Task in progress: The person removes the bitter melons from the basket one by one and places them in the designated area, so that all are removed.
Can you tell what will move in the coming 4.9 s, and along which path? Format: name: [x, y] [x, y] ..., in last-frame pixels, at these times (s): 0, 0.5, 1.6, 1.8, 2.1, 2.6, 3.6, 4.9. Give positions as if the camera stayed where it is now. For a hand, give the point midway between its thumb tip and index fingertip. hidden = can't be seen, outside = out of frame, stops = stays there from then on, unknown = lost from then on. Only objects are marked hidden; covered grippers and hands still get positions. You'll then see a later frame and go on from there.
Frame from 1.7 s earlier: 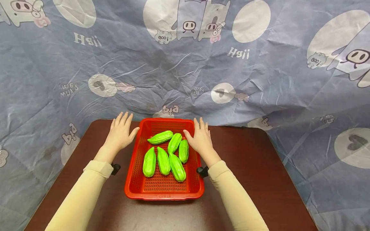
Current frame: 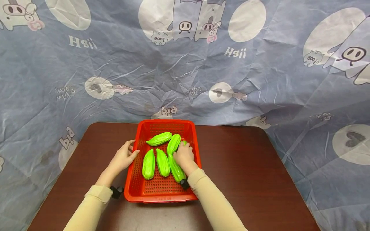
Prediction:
green bitter melon: [184, 146] [183, 145] [182, 141] [191, 133] [206, 129] [211, 141] [209, 147] [209, 149]
right hand: [182, 148] [184, 149] [186, 142] [195, 134] [210, 129] [217, 141] [215, 147] [212, 126]

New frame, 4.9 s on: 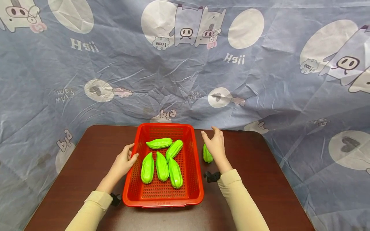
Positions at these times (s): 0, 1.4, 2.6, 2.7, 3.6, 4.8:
green bitter melon: [175, 173] [175, 173] [175, 174] [175, 174] [180, 152] [218, 141]
right hand: [211, 129] [178, 150] [176, 167] [176, 168] [183, 145] [223, 135]

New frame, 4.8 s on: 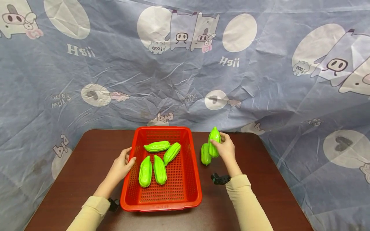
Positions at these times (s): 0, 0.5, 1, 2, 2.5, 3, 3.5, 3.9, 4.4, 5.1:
green bitter melon: [214, 142] [218, 148] [218, 153] [215, 155] stops
right hand: [220, 136] [224, 143] [224, 147] [221, 150] [220, 152] [220, 151] [216, 141] [207, 132] [197, 129] [179, 138]

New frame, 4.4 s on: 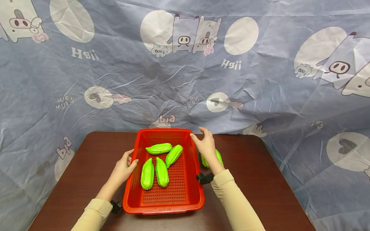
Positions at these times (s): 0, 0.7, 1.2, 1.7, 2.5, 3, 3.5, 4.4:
green bitter melon: [174, 155] [174, 155] [174, 155] [174, 154] [176, 153] [176, 149] [184, 138] [222, 142]
right hand: [199, 131] [181, 140] [178, 148] [178, 152] [179, 154] [179, 150] [187, 139] [227, 142]

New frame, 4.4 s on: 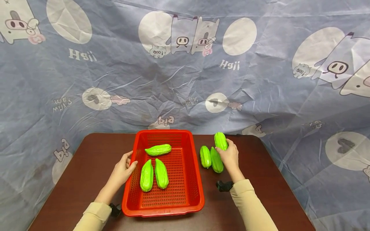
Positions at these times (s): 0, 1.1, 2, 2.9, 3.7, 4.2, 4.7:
green bitter melon: [221, 142] [227, 157] [225, 158] hidden [226, 160] stops
right hand: [226, 143] [233, 157] [231, 157] [222, 141] [195, 135] [177, 144] [168, 153]

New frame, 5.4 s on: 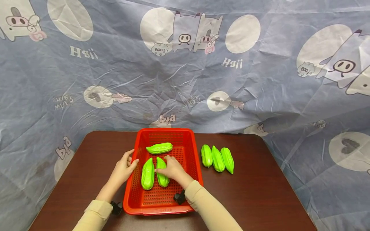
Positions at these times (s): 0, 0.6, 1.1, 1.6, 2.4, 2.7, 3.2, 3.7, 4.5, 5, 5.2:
green bitter melon: [162, 172] [162, 172] [161, 172] [163, 160] [191, 145] [201, 147] [212, 159] [212, 174] [212, 181] stops
right hand: [164, 165] [164, 169] [164, 169] [166, 157] [195, 141] [205, 143] [218, 156] [217, 170] [217, 177] [217, 174] [218, 171]

